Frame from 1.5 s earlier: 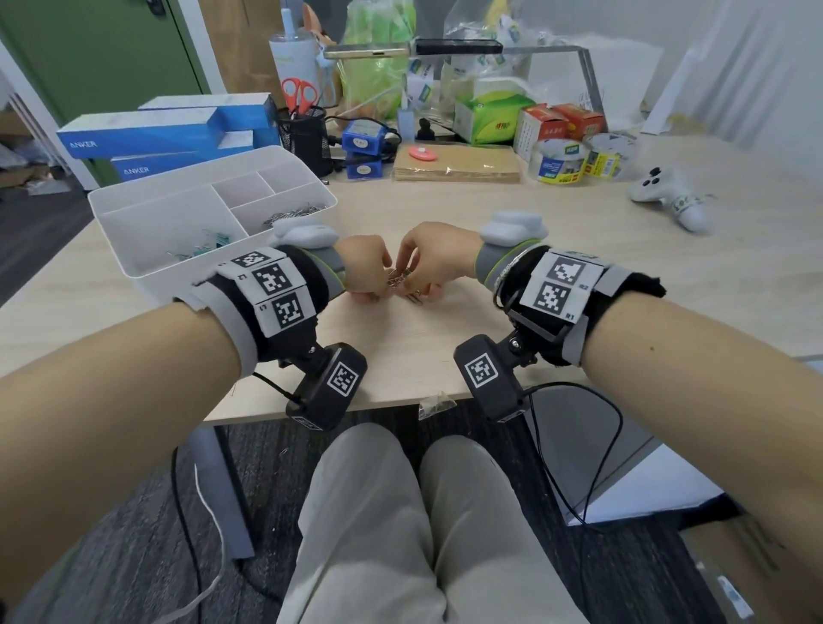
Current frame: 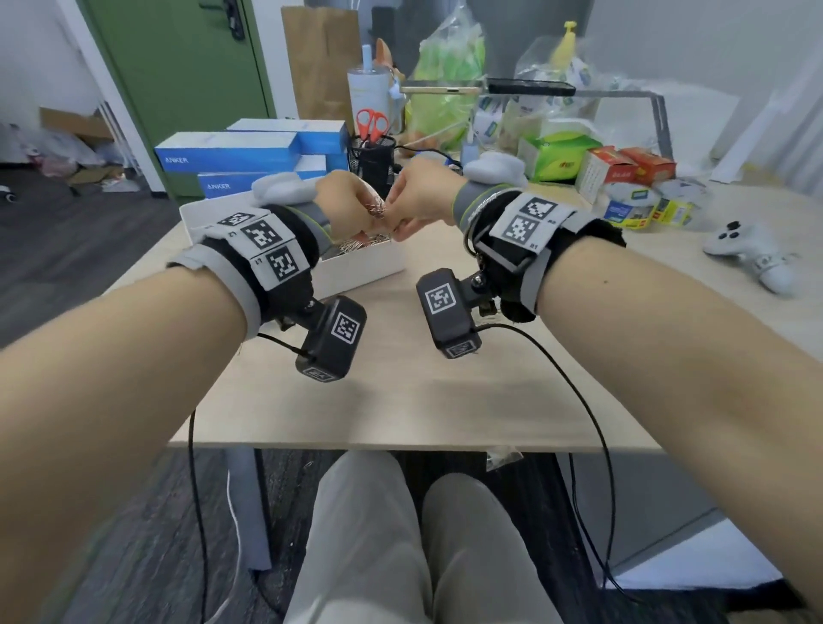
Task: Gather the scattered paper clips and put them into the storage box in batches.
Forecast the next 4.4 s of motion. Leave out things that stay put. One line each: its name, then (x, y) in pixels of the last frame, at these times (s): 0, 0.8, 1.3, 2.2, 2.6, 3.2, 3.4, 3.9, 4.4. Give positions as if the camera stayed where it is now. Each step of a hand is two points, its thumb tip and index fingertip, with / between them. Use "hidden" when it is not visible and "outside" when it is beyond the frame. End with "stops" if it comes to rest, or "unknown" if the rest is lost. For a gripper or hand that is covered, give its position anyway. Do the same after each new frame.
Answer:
bunch of metal paper clips: (377, 211) (373, 241) hidden hidden hidden hidden hidden hidden hidden
bunch of metal paper clips: (470, 331) (470, 331) (470, 331) (467, 326) (467, 331) (467, 330) (470, 332) (469, 296) hidden
left hand: (380, 227)/(377, 224) (377, 222)/(378, 217) (453, 352)/(422, 317) (460, 345)/(449, 321) (460, 335)/(462, 328) (455, 294)/(465, 285) (454, 287)/(465, 293) (455, 258)/(470, 316) (440, 284)/(444, 305)
right hand: (389, 232)/(386, 227) (392, 223)/(381, 217) (501, 299)/(487, 291) (465, 349)/(483, 327) (470, 344)/(476, 336) (465, 330)/(466, 328) (473, 330)/(473, 332) (481, 301)/(481, 305) (476, 313)/(472, 301)

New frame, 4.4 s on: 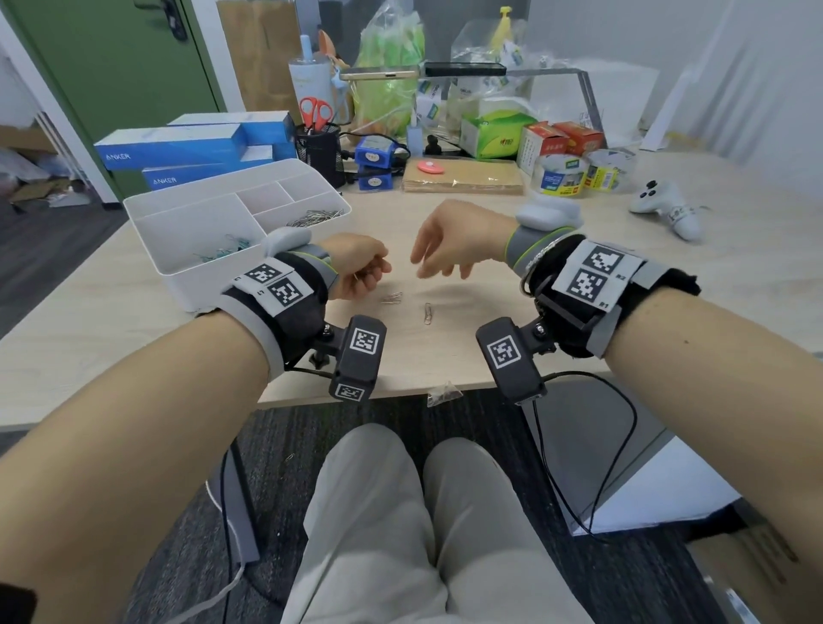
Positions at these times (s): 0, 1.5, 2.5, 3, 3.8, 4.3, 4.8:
white compartment storage box: (237, 228) (237, 228) (237, 228) (237, 228) (242, 221) (280, 224) (383, 203)
bunch of metal paper clips: hidden (362, 274) (346, 277) (305, 210) (302, 220) (323, 227) (424, 215)
left hand: (385, 253)/(388, 270) (376, 253)/(383, 277) (347, 220)/(378, 269) (303, 175)/(306, 195) (284, 199)/(274, 205) (281, 259)/(255, 251) (371, 222)/(344, 226)
right hand: (419, 275)/(416, 265) (382, 267)/(370, 261) (356, 258)/(352, 258) (345, 201)/(345, 214) (325, 217)/(325, 216) (335, 237)/(353, 231) (427, 228)/(450, 228)

